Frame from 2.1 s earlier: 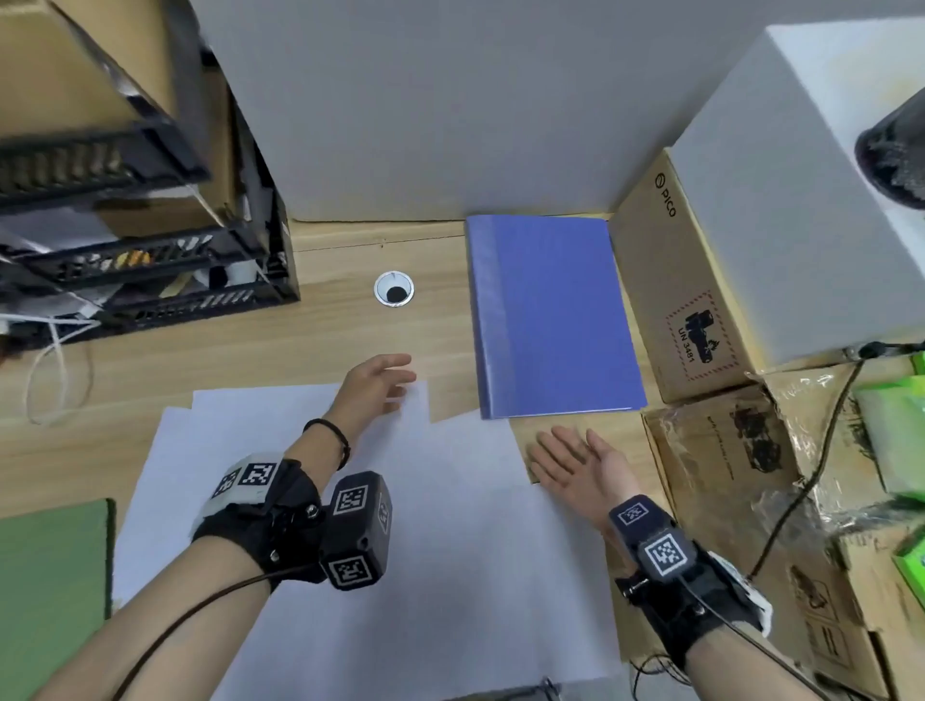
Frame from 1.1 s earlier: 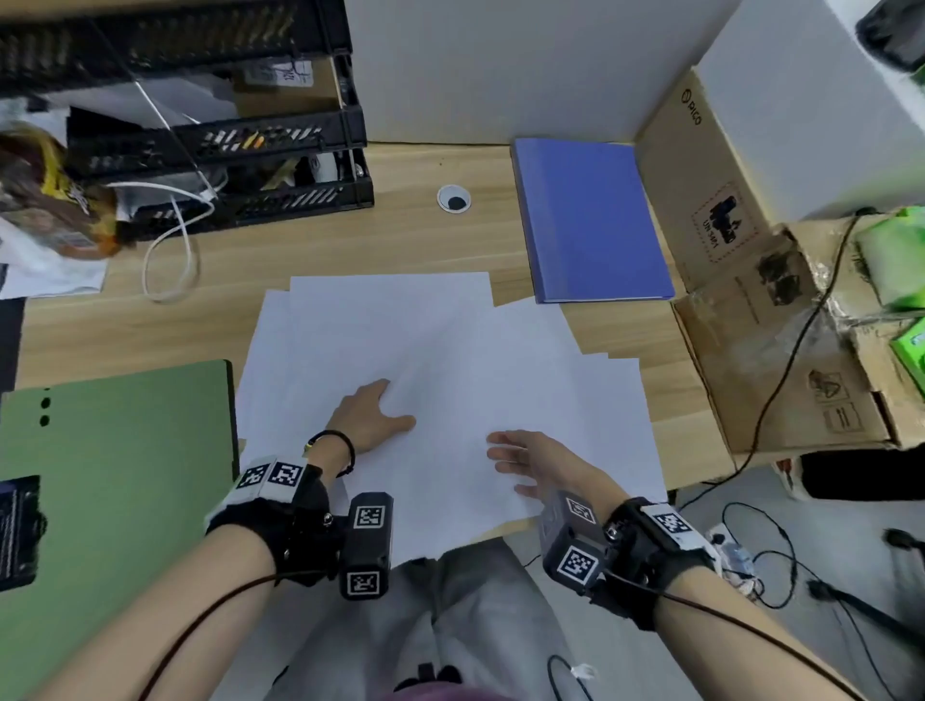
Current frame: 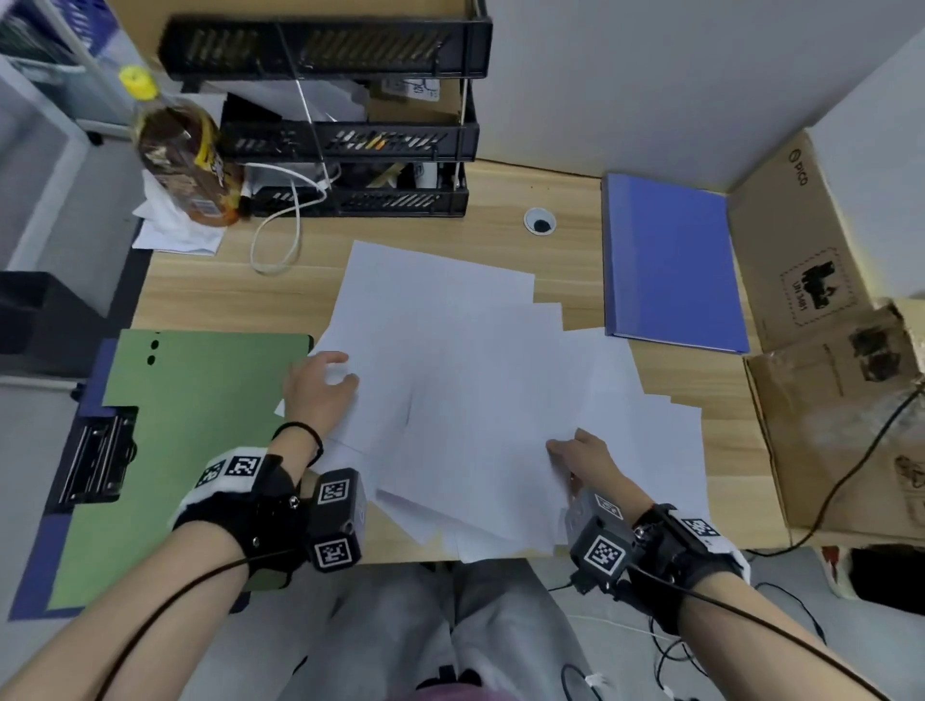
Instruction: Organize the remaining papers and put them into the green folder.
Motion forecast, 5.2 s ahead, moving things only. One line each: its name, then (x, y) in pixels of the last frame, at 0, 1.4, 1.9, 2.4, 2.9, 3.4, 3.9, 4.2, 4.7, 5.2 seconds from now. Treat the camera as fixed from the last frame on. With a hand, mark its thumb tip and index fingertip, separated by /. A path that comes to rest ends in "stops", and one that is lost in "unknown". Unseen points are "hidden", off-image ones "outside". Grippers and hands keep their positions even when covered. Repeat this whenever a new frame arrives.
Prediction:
stack of white papers: (455, 405) (523, 324) (493, 342) (480, 388) (476, 409) (463, 459) (442, 429) (451, 415) (488, 441) (482, 433)
left hand: (353, 376)/(348, 361) (399, 332)/(374, 311) (417, 323)/(420, 321) (407, 380)/(402, 368) (368, 379)/(367, 380) (359, 410)/(362, 412) (391, 395)/(384, 373) (449, 382)/(461, 362) (375, 375)/(364, 357) (393, 380)/(367, 356)
right hand: (552, 449)/(563, 445) (583, 369)/(579, 371) (539, 392)/(534, 397) (577, 400)/(574, 412) (563, 440)/(553, 446) (553, 438)/(561, 453) (476, 397)/(499, 395) (493, 405)/(496, 410) (570, 423)/(567, 418) (557, 424)/(552, 423)

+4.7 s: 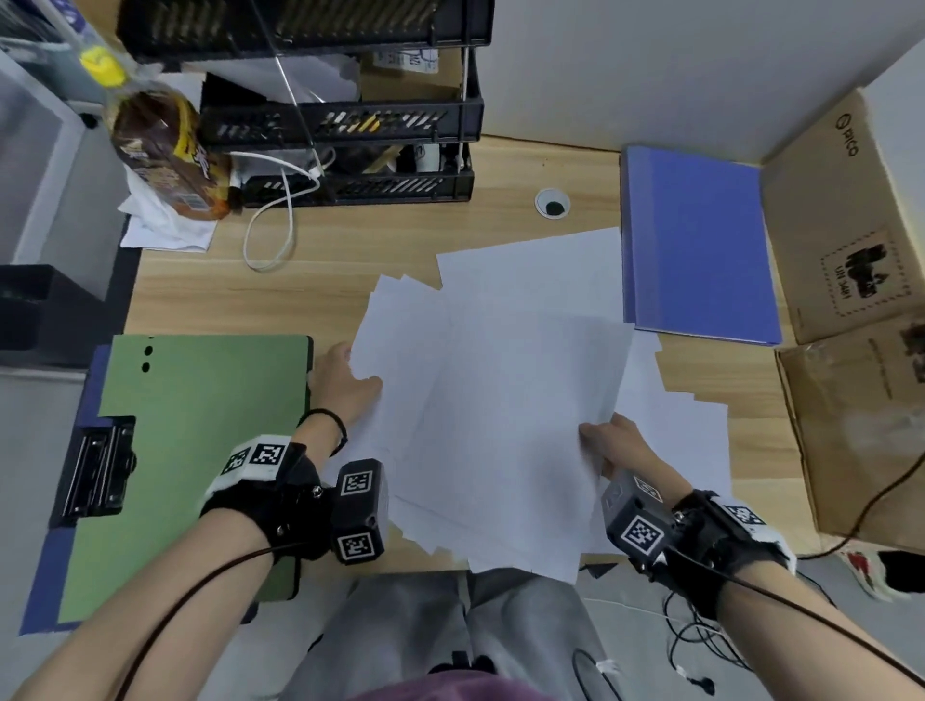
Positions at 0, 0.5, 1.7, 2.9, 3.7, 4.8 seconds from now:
stack of white papers: (499, 441) (496, 429) (451, 434) (461, 450) (519, 363) (611, 422)
left hand: (378, 380)/(367, 359) (398, 383)/(370, 357) (215, 434)/(201, 445) (425, 406)/(428, 396) (469, 325)/(465, 315) (610, 374)/(594, 360)
right hand: (586, 426)/(583, 420) (572, 426)/(566, 424) (558, 384)/(543, 380) (495, 393)/(506, 372) (582, 345)/(587, 355) (654, 409)/(646, 403)

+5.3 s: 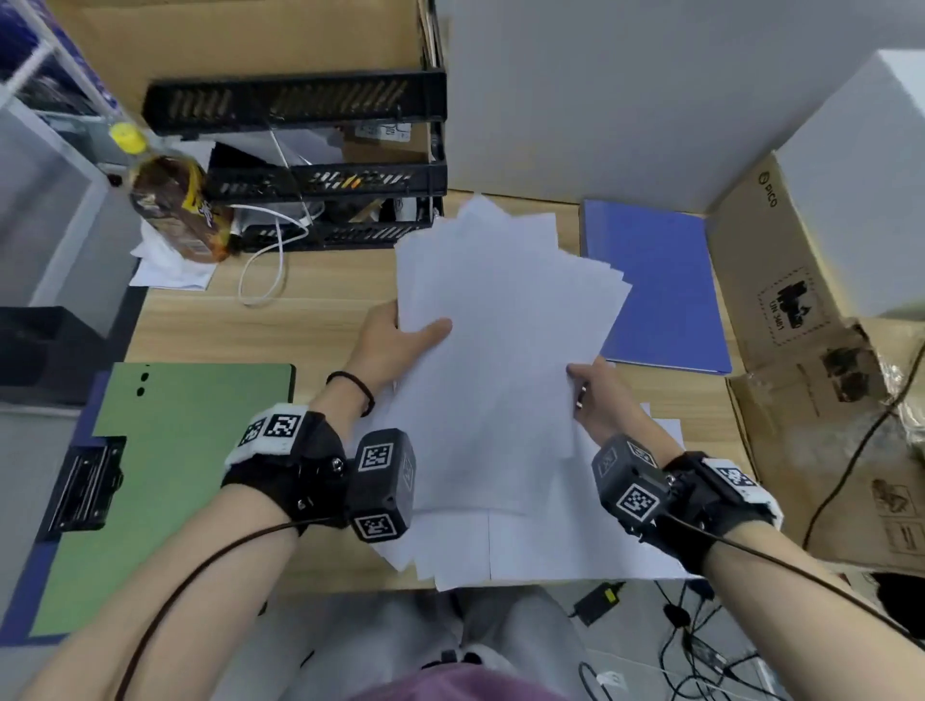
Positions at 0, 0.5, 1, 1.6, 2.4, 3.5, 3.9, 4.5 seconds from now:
stack of white papers: (494, 361) (434, 338) (422, 358) (424, 356) (444, 312) (458, 435) (465, 320) (469, 371)
left hand: (452, 319)/(443, 310) (376, 324)/(370, 274) (364, 351)/(366, 325) (353, 358)/(373, 334) (364, 296)/(384, 276) (402, 349)/(418, 340) (361, 297)/(365, 263) (364, 395)/(377, 373)
right hand: (566, 375)/(566, 366) (530, 335)/(509, 303) (518, 373)/(493, 339) (492, 390)/(474, 363) (534, 316)/(511, 289) (537, 414)/(535, 415) (570, 313)/(565, 298) (559, 373)/(547, 357)

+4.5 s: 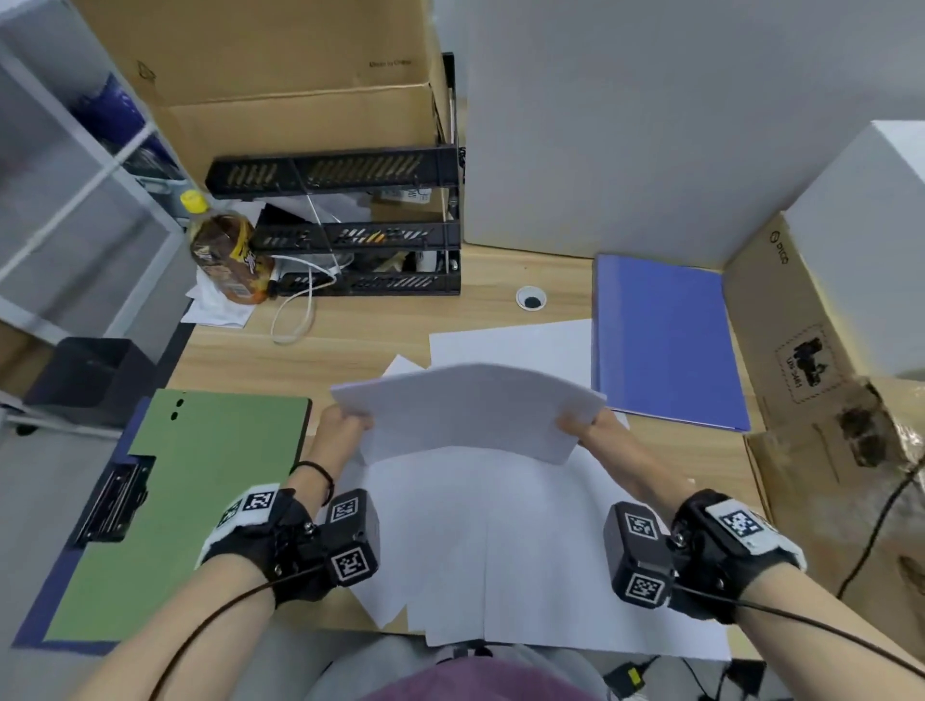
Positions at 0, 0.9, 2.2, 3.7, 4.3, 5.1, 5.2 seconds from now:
stack of white papers: (467, 412) (467, 365) (268, 464) (505, 399) (550, 448) (536, 448) (535, 447)
green clip folder: (191, 503) (191, 503) (192, 501) (420, 441) (466, 477) (453, 473) (452, 472)
left hand: (367, 430)/(380, 410) (445, 387)/(435, 367) (131, 495)/(124, 471) (351, 370)/(358, 377) (423, 423)/(435, 423) (421, 438)/(422, 433) (418, 436)/(420, 430)
right hand: (555, 418)/(544, 402) (575, 406)/(562, 394) (295, 457)/(297, 467) (537, 411)/(534, 418) (593, 452)/(592, 466) (575, 448)/(570, 467) (574, 452)/(573, 465)

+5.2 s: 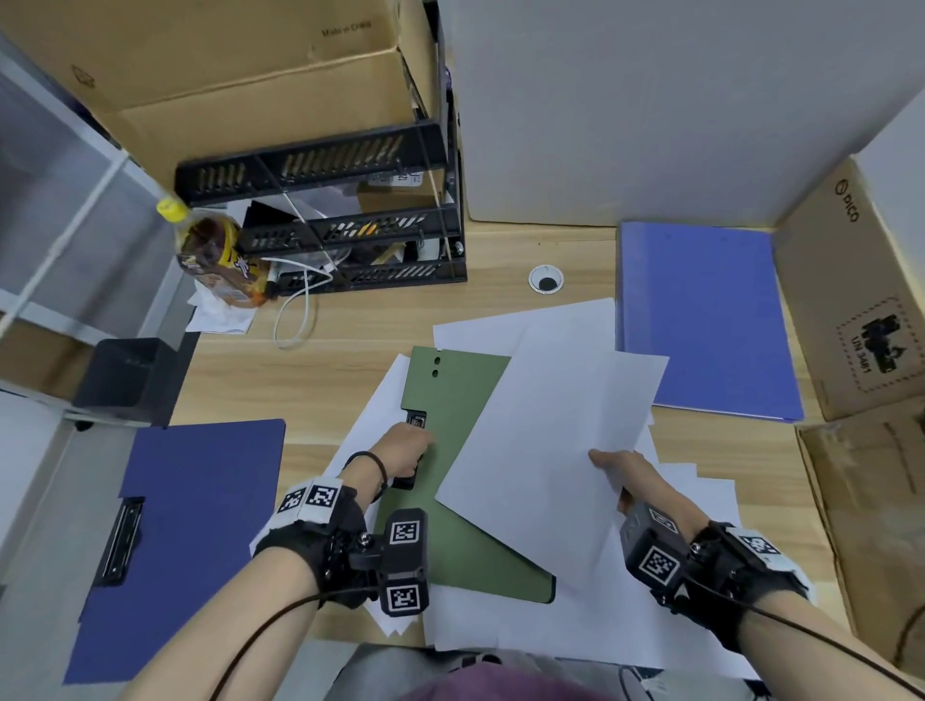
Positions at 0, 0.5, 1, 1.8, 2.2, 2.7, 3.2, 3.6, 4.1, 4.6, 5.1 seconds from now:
stack of white papers: (552, 451) (547, 456) (525, 429) (348, 495) (345, 511) (438, 506) (485, 493) (482, 478) (480, 476) (464, 462) (460, 462)
green clip folder: (465, 477) (469, 480) (483, 487) (389, 449) (379, 482) (377, 487) (377, 487) (381, 481) (380, 477) stops
left hand: (425, 446)/(424, 442) (425, 440)/(430, 448) (411, 445)/(433, 443) (238, 490)/(253, 476) (204, 529)/(199, 508) (327, 492)/(338, 486) (358, 489)/(362, 477) (397, 456)/(376, 447) stops
right hand: (595, 457)/(594, 471) (595, 468)/(592, 475) (555, 426)/(538, 436) (376, 488)/(368, 501) (370, 497)/(366, 496) (455, 505)/(469, 503) (521, 486)/(522, 483) (515, 469)/(513, 468) (513, 460)/(508, 461) (502, 446)/(490, 449) (495, 445)/(484, 449)

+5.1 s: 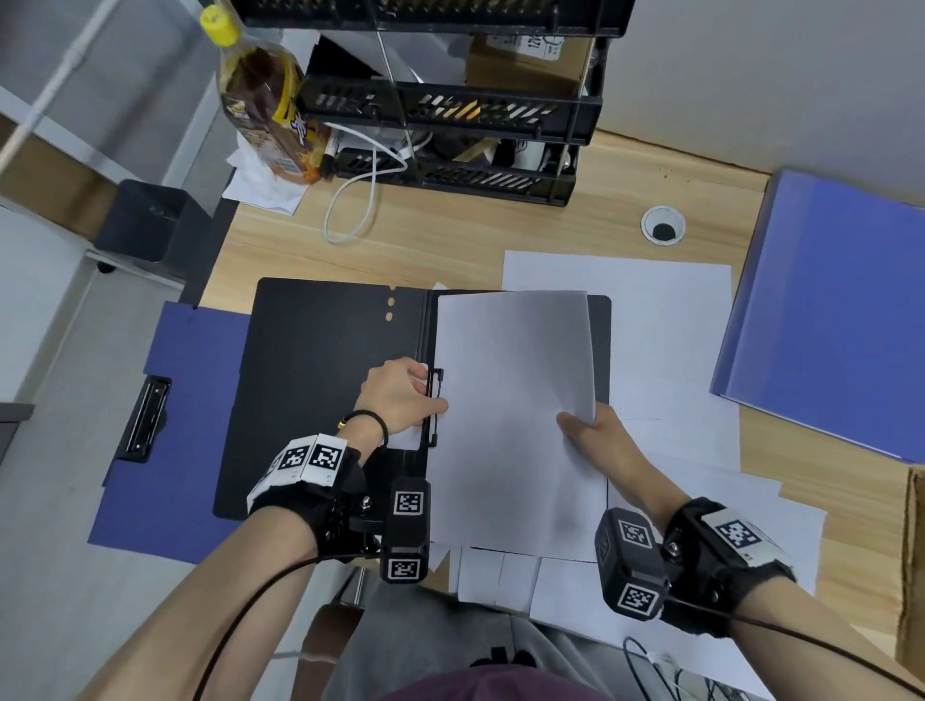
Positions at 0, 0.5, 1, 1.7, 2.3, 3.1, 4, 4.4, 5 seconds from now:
green clip folder: (419, 409) (418, 412) (417, 421) (410, 428) (373, 436) (487, 439) (518, 421) (661, 368) (826, 347)
left hand: (445, 405)/(431, 379) (447, 405)/(432, 377) (449, 415)/(431, 377) (311, 407)/(327, 392) (199, 406)/(211, 385) (425, 396)/(446, 393) (452, 410)/(461, 390) (589, 350)/(599, 326) (744, 354)/(730, 323)
right hand: (563, 413)/(548, 413) (560, 417)/(552, 423) (591, 430)/(604, 413) (488, 461)/(477, 455) (433, 452)/(429, 422) (570, 452)/(565, 416) (603, 479)/(597, 461) (745, 455)/(721, 439) (792, 462)/(778, 444)

